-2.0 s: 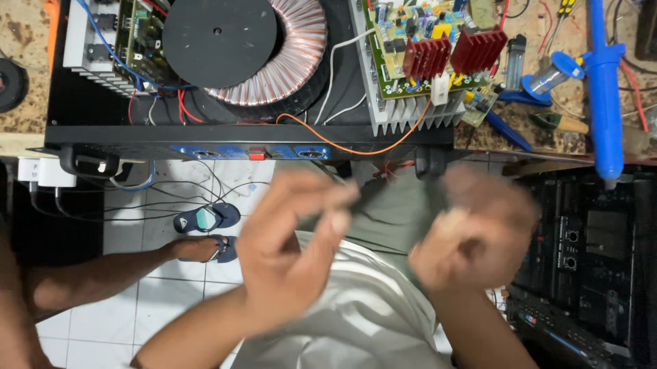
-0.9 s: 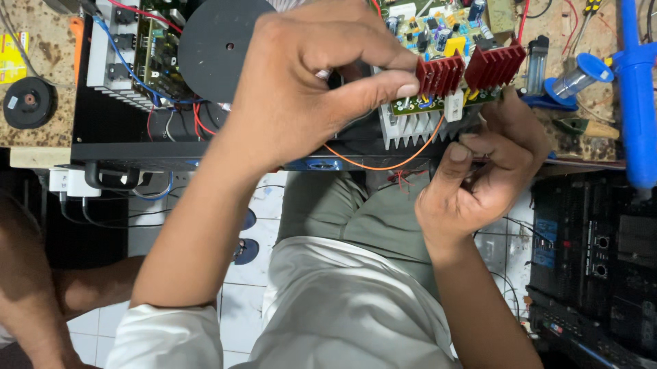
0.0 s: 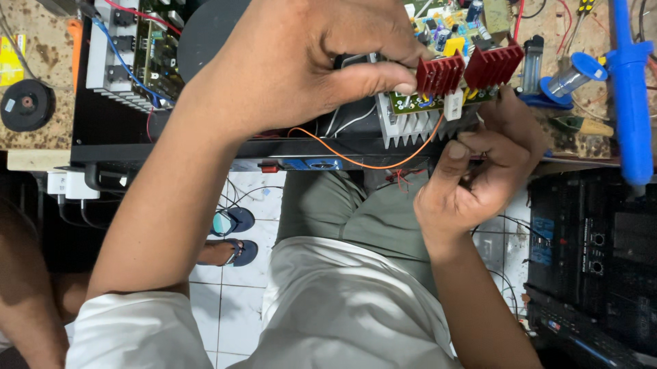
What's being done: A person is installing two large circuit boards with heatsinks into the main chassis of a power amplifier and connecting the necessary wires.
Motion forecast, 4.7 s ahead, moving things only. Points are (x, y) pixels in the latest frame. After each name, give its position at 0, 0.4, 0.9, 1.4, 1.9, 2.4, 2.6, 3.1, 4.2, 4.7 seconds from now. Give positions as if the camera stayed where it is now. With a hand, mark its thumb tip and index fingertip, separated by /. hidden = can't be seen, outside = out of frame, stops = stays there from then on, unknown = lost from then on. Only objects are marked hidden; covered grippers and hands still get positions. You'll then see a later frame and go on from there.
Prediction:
small circuit board with two red heatsinks: (452, 49) (452, 50) (450, 50) (452, 49) (447, 49) (452, 44) (457, 38) (495, 51) (483, 23) (456, 38)
left hand: (420, 80)/(413, 73) (414, 78)/(417, 71) (412, 82)/(410, 80) (414, 84)/(404, 86) (397, 64)/(411, 63) (407, 83)/(423, 55) (410, 81)/(418, 69) (520, 93)/(548, 33) (363, 118)/(352, 66) (343, 114)/(334, 72)
right hand: (460, 150)/(470, 138) (461, 149)/(469, 137) (457, 149)/(467, 140) (457, 150)/(468, 140) (458, 148)/(466, 140) (456, 146)/(467, 139) (459, 147)/(467, 138) (473, 150)/(466, 139) (525, 53)/(521, 49) (525, 65)/(512, 66)

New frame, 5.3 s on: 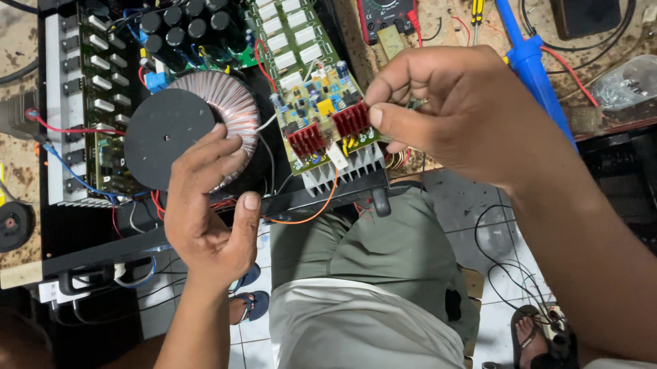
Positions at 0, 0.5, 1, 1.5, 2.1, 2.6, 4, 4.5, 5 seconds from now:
small circuit board with two red heatsinks: (321, 108) (321, 105) (321, 103) (318, 104) (313, 98) (306, 111) (298, 110) (293, 90) (291, 94)
left hand: (248, 193)/(241, 161) (258, 185)/(260, 163) (264, 183)/(263, 162) (264, 178)/(268, 160) (262, 169)/(256, 140) (263, 163)/(263, 123) (254, 164)/(250, 117) (303, 127)/(325, 113) (301, 128)/(322, 112)
right hand: (375, 112)/(377, 116) (370, 116)/(365, 113) (378, 118)/(368, 113) (377, 121)/(373, 117) (369, 107)/(359, 111) (355, 141)/(357, 143) (348, 131)/(350, 134) (344, 129)/(339, 126) (340, 130)/(338, 130)

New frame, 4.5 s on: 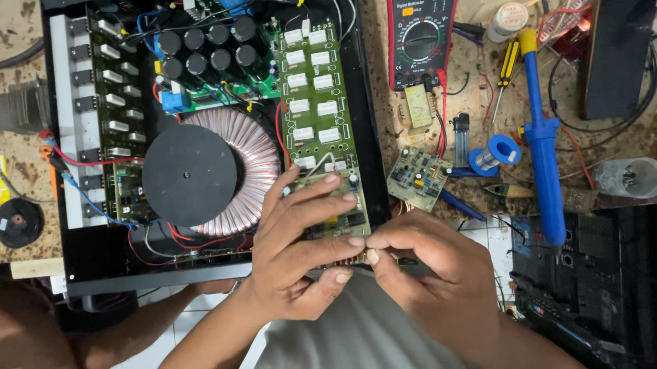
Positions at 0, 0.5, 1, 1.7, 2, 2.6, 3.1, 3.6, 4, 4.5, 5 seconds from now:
left hand: (342, 271)/(359, 244) (339, 269)/(357, 244) (345, 266)/(362, 242) (354, 263)/(366, 247) stops

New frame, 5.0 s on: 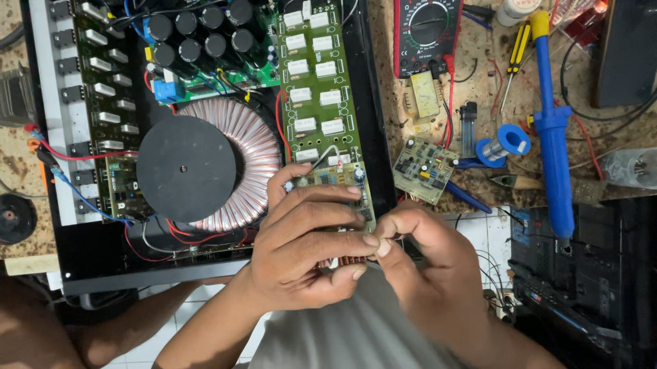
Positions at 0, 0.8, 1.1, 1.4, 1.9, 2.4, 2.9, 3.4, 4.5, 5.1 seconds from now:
small circuit board with two red heatsinks: (333, 209) (332, 217) (332, 217) (332, 217) (332, 217) (332, 217) (332, 217) (331, 220) (333, 223) (335, 236)
yellow and black screwdriver: (516, 57) (516, 57) (516, 57) (516, 57) (516, 57) (535, 30) (598, 52) (488, 243) (411, 303) (444, 284)
left hand: (360, 263)/(374, 244) outside/(344, 357) outside outside (254, 274)/(260, 267) (252, 270)/(261, 264) (254, 272)/(265, 266) (274, 274)/(284, 263) (279, 261)/(287, 252) (281, 259)/(295, 251)
right hand: (380, 239)/(382, 243) outside outside outside/(411, 357) (521, 73)/(525, 64) (511, 44)/(545, 40) (583, 74)/(568, 37) (457, 252)/(468, 208) (441, 317)/(402, 264) (420, 275)/(399, 282)

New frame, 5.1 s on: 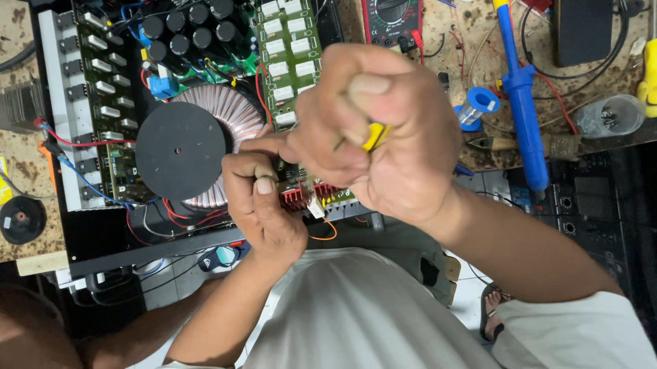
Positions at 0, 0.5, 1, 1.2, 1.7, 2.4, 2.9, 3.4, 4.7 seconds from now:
small circuit board with two red heatsinks: (313, 179) (313, 190) (312, 193) (313, 192) (314, 190) (306, 164) (306, 164) (306, 164) (298, 160)
yellow and black screwdriver: (374, 135) (336, 144) (332, 150) (343, 151) (346, 151) (429, 103) (447, 93) stops
left hand: (257, 181)/(273, 186) (258, 184)/(274, 191) (260, 187)/(278, 191) (259, 189)/(278, 193) (259, 188)/(277, 192) (230, 276)/(227, 263) (351, 292)/(356, 276) (357, 281)/(365, 268) (262, 207)/(261, 181)
right hand: (341, 107)/(339, 144) (308, 99)/(317, 135) (303, 108)/(317, 144) (315, 111)/(322, 144) (310, 110)/(318, 143) (449, 80)/(458, 91) (406, 279)/(383, 256) (388, 285)/(373, 267) (348, 180)/(343, 181)

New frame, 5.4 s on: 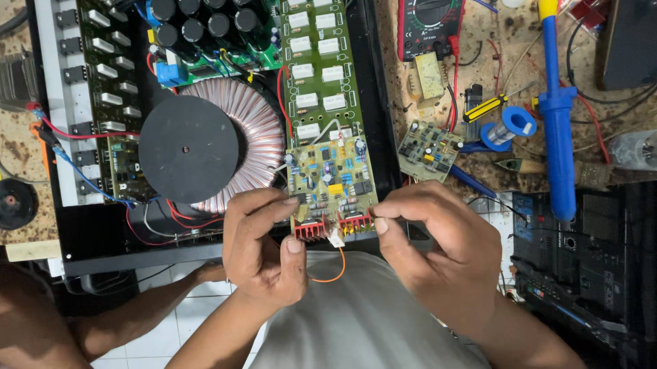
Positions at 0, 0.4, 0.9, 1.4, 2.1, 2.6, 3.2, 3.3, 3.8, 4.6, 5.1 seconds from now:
right hand: (383, 216)/(376, 213) (382, 220)/(376, 215) (375, 224)/(373, 218) (372, 222)/(372, 218) (370, 222)/(371, 217) (372, 221)/(371, 217) (377, 218)/(373, 217) (379, 218)/(375, 215) (379, 214)/(378, 218) (377, 223)/(375, 212) (373, 226)/(376, 220)

